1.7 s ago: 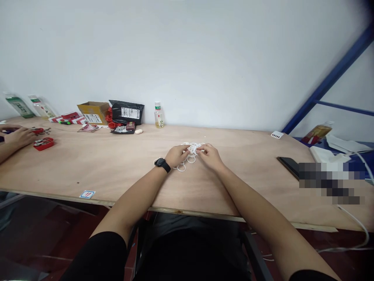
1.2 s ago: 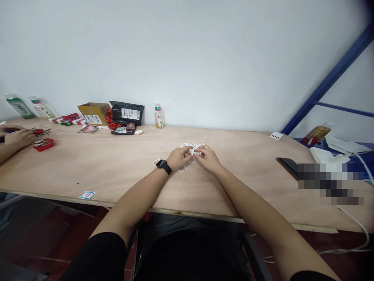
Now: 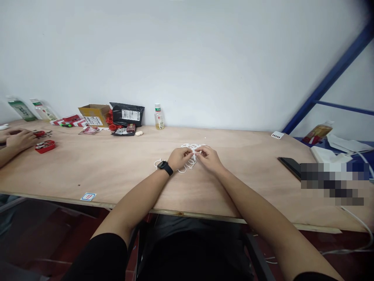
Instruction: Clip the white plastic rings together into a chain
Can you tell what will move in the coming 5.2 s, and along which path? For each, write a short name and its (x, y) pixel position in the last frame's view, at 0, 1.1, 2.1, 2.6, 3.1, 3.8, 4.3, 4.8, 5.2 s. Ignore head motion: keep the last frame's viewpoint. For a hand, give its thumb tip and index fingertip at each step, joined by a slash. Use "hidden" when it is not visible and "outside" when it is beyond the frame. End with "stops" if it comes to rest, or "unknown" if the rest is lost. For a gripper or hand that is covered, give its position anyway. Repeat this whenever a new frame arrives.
left hand: (193, 154)/(193, 155) (177, 158)/(174, 159) (193, 155)/(194, 156) (181, 152)/(182, 153) (183, 155)/(184, 155) (188, 161)/(192, 158) (188, 161)/(191, 162) (188, 149)/(188, 151) (187, 144)/(186, 146)
right hand: (196, 154)/(194, 153) (193, 166)/(192, 166) (193, 154)/(195, 154) (202, 159)/(202, 160) (196, 158)/(195, 156) (198, 159)/(192, 157) (196, 159)/(192, 158) (202, 150)/(200, 150) (198, 155)/(198, 159)

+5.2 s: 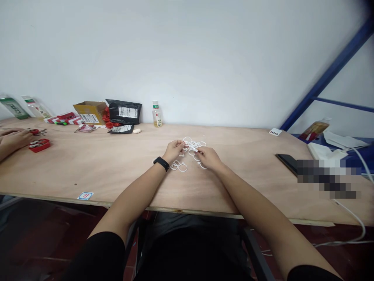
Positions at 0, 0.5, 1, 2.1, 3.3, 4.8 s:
white plastic ring: (187, 141) (192, 147) (193, 153) (193, 167) (195, 171) (195, 171)
left hand: (186, 141)/(185, 144) (191, 149)/(191, 146) (192, 151)/(192, 152) (181, 150)/(182, 150) (194, 151)/(193, 153) (191, 152)/(193, 154)
right hand: (197, 153)/(197, 157) (195, 150)/(198, 157) (193, 153)/(192, 154) (193, 163)/(194, 164) (195, 151)/(193, 152) (195, 151)/(193, 153)

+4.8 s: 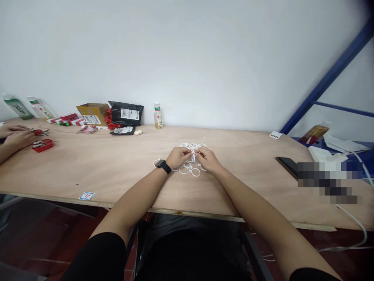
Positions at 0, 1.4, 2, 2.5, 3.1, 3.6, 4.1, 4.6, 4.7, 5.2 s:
white plastic ring: hidden hidden hidden hidden hidden (204, 153) (197, 151) (193, 155) (193, 155) hidden
right hand: (196, 153)/(193, 155) (198, 154)/(195, 153) (195, 158)/(192, 158) (194, 155)/(192, 154) (195, 152)/(193, 154) (209, 154)/(204, 152) (198, 151)/(197, 152) (193, 153)/(194, 152) (193, 153)/(194, 153) (206, 150)/(203, 149)

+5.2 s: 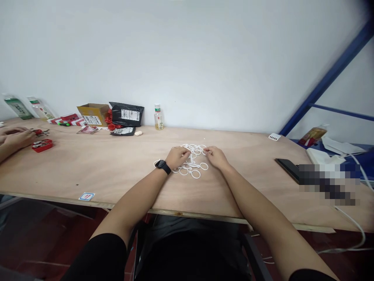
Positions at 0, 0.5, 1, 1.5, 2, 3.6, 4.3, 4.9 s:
white plastic ring: hidden hidden hidden hidden hidden hidden (185, 148) (191, 153)
left hand: (189, 152)/(190, 155) (186, 148)/(188, 149) (190, 150)/(191, 148) (193, 153)/(194, 153) (189, 152)/(190, 153) (192, 151)/(193, 153) (185, 145)/(185, 151) (192, 150)/(191, 150)
right hand: (205, 151)/(202, 150) (205, 151)/(204, 152) (195, 155)/(194, 156) (194, 153)/(193, 153) (199, 156)/(194, 153) (196, 151)/(194, 152) (197, 155)/(195, 155) (194, 153)/(192, 150)

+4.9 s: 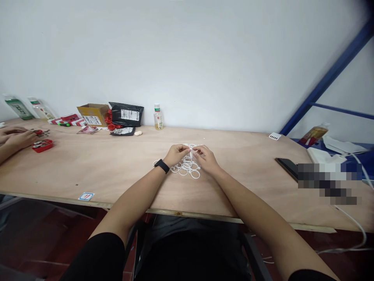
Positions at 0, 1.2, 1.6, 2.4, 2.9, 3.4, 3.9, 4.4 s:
white plastic ring: hidden hidden (180, 151) (194, 154) hidden hidden hidden hidden
left hand: (192, 149)/(191, 150) (176, 153)/(177, 153) (181, 149)/(179, 150) (194, 152)/(195, 152) (180, 154)/(186, 153) (180, 154)/(178, 159) (180, 152)/(181, 152) (192, 153)/(194, 154)
right hand: (194, 153)/(192, 150) (196, 155)/(195, 156) (195, 156)/(192, 152) (196, 152)/(193, 151) (198, 154)/(194, 153) (194, 159)/(188, 158) (193, 158)/(190, 156) (194, 153)/(193, 151)

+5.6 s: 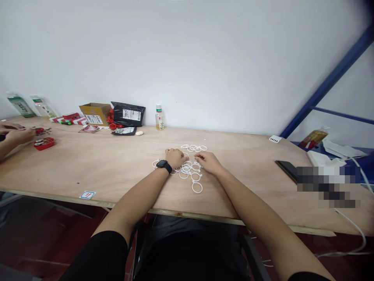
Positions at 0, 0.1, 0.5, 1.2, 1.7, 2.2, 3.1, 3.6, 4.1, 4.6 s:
left hand: (189, 157)/(183, 159) (189, 158)/(183, 160) (194, 154)/(195, 151) (193, 152)/(193, 152) (194, 153)/(194, 154) (192, 154)/(193, 155) (194, 153)/(194, 155) (191, 151)/(192, 152) (191, 153)/(191, 155) (191, 152)/(192, 151)
right hand: (196, 158)/(194, 158) (197, 156)/(194, 155) (197, 153)/(195, 150) (195, 154)/(193, 150) (199, 150)/(198, 150) (204, 154)/(202, 146) (195, 154)/(194, 153) (201, 149)/(199, 147) (200, 154)/(198, 152) (201, 151)/(202, 150)

